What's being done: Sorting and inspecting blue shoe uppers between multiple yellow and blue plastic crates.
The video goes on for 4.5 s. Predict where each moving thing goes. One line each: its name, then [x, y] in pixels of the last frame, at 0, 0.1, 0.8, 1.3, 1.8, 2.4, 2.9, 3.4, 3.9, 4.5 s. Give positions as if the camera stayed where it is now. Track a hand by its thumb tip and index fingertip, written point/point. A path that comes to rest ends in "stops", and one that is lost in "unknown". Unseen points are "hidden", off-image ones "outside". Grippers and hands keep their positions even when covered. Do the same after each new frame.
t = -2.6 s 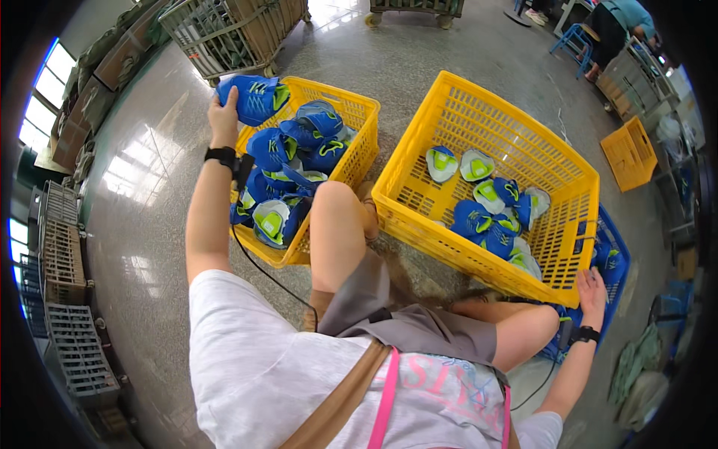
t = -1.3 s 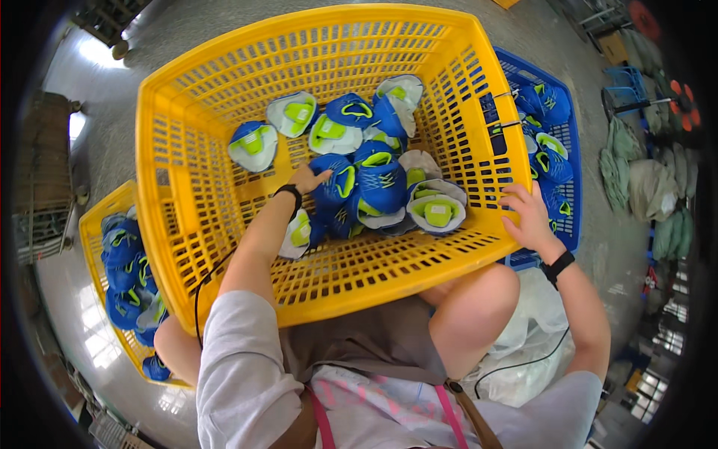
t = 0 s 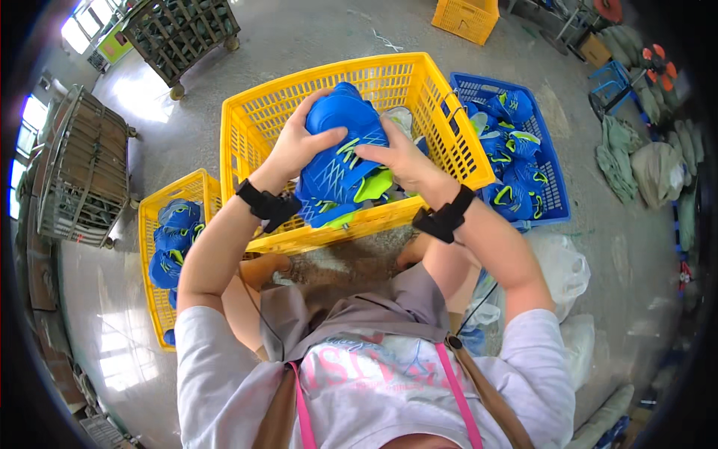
blue shoe upper: [334, 168] [330, 182] [282, 105] [329, 135] [315, 146] [359, 184] [355, 178] [308, 172] [72, 212] [178, 268]
blue shoe upper: [346, 129] [387, 125] [376, 202] [387, 170] [438, 182] [394, 219] [401, 203] [426, 166] [424, 190] [411, 184]
left hand: [337, 134]/[328, 96] [314, 114]/[306, 94] [289, 158]/[285, 125] [335, 199]/[345, 182] [331, 194]/[328, 171] [317, 213]/[329, 177] [338, 211]/[342, 186] [286, 199]/[275, 176] [64, 240]/[63, 222] [158, 272]/[154, 264]
right hand: [365, 144]/[363, 120] [415, 138]/[400, 120] [419, 249]/[404, 189] [437, 212]/[417, 196] [464, 220]/[428, 194] [419, 237]/[411, 189] [426, 221]/[403, 186] [451, 189]/[463, 173] [443, 197]/[444, 185] [415, 187]/[416, 174]

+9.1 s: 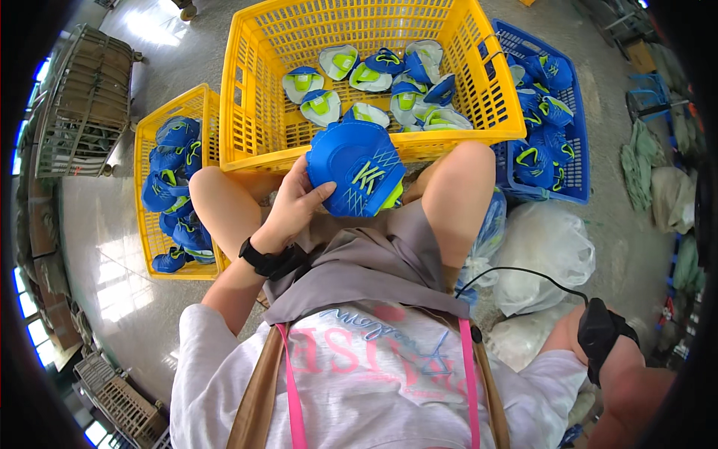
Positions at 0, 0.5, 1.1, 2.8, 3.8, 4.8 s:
blue shoe upper: [356, 168] [347, 125] [504, 117] [528, 123] [551, 143] [549, 131]
blue shoe upper: hidden hidden [332, 140] [340, 97] [135, 125] [138, 203]
blue shoe upper: [366, 116] [366, 116] [366, 116] [524, 72] [549, 103] hidden
left hand: [336, 184]/[330, 149] [319, 120]/[319, 85] [328, 139]/[335, 113] [305, 48]/[350, 58] [108, 166]/[109, 149] [137, 225]/[137, 216]

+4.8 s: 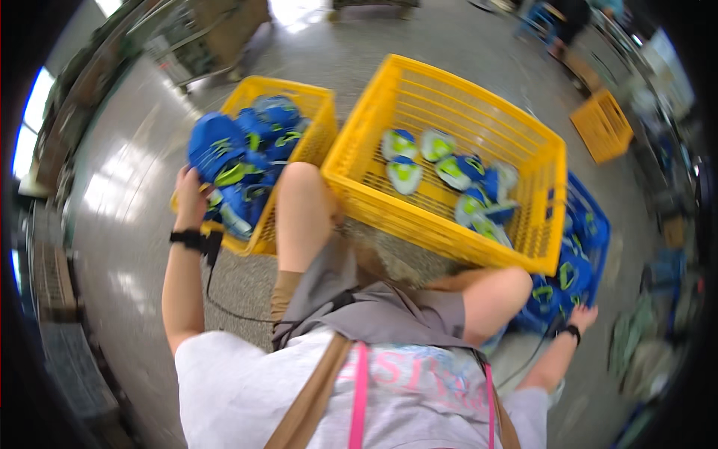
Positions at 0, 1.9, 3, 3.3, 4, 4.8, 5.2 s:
large yellow plastic crate: [451, 166] [453, 167] [480, 184] [480, 184] [462, 179] [474, 177] [469, 173]
blue shoe upper: [399, 145] [408, 156] [489, 211] [481, 226] [585, 247] stops
blue shoe upper: [404, 174] [400, 158] [430, 156] [457, 162] [405, 135] stops
blue shoe upper: [469, 168] [469, 168] [469, 168] [469, 168] [469, 168] [431, 187] [442, 177]
blue shoe upper: hidden [454, 171] [454, 171] [454, 171] [454, 171] [425, 160] [426, 161]
left hand: [206, 165]/[209, 158] [390, 149]/[391, 148] [451, 193]/[472, 174] [479, 212]/[487, 211] [427, 187]/[435, 166] [414, 178]/[425, 173] [442, 194]/[436, 182]
right hand: [596, 308]/[595, 309] [544, 258]/[544, 249] [535, 236]/[513, 218] [533, 247]/[517, 225] [545, 239]/[562, 221] [545, 242]/[548, 235] [547, 242]/[550, 238]

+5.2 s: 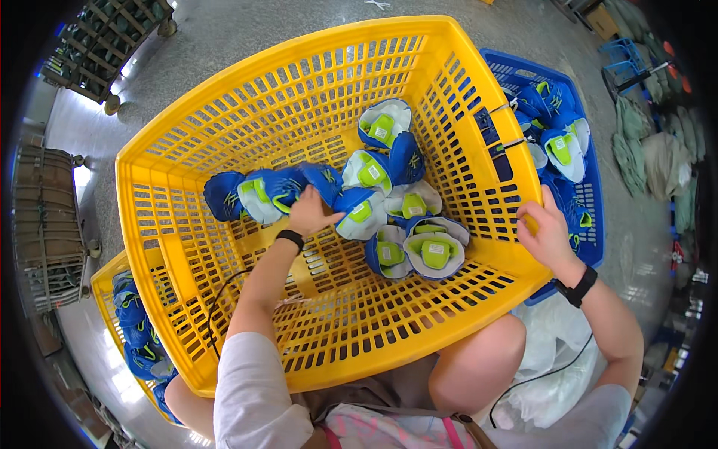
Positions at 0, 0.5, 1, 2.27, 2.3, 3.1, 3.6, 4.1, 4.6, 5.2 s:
large yellow plastic crate: [334, 204] [342, 213] [359, 377] [374, 223] [375, 219] [364, 217] [371, 219] [372, 227] [386, 217] [387, 209]
blue shoe upper: [321, 183] [406, 211] [449, 405] hidden hidden hidden hidden hidden hidden hidden
blue shoe upper: [285, 189] [353, 173] [385, 397] hidden hidden hidden hidden hidden hidden hidden
blue shoe upper: hidden hidden hidden [396, 228] [396, 228] [396, 228] [380, 216] [429, 195] [391, 174] [405, 201]
left hand: [334, 208]/[319, 196] [390, 248]/[382, 236] [399, 409]/[396, 412] [337, 361]/[345, 328] [335, 359]/[340, 325] [361, 356]/[349, 322] [378, 220]/[359, 201] [412, 212]/[433, 209] [400, 212]/[420, 195] [410, 232]/[426, 221]
right hand: [524, 222]/[526, 216] [507, 213]/[517, 178] [473, 417]/[476, 391] [575, 217]/[600, 204] [557, 223]/[580, 201] [507, 204]/[510, 158] [522, 203]/[516, 202] [523, 200]/[519, 201] [515, 195]/[511, 197] [514, 196]/[511, 200]

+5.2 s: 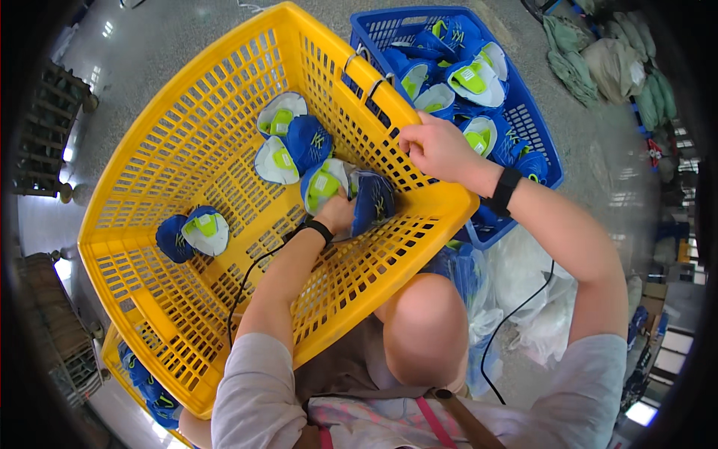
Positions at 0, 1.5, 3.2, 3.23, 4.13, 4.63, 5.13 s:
large yellow plastic crate: [275, 208] outside [226, 225] [229, 219] [244, 228] [207, 296] [239, 366]
blue shoe upper: [175, 238] [175, 238] [175, 238] [175, 238] [265, 256] [205, 335] [242, 434]
blue shoe upper: [205, 231] [205, 231] [205, 231] [205, 231] [292, 224] [259, 236] [319, 389]
blue shoe upper: [329, 186] outside [184, 410] [184, 410] [184, 410] hidden hidden
blue shoe upper: hidden hidden [206, 279] [206, 279] [277, 189] [201, 190] [262, 325]
left hand: [345, 213]/[357, 197] outside [112, 367]/[103, 351] [110, 344]/[101, 323] [270, 234]/[257, 217] [196, 277]/[200, 225] [186, 391]/[179, 381]
right hand: [409, 144]/[407, 149] outside [451, 176]/[444, 124] [455, 163]/[448, 112] [455, 194]/[447, 180] [356, 255]/[311, 227] [353, 443]/[294, 353]

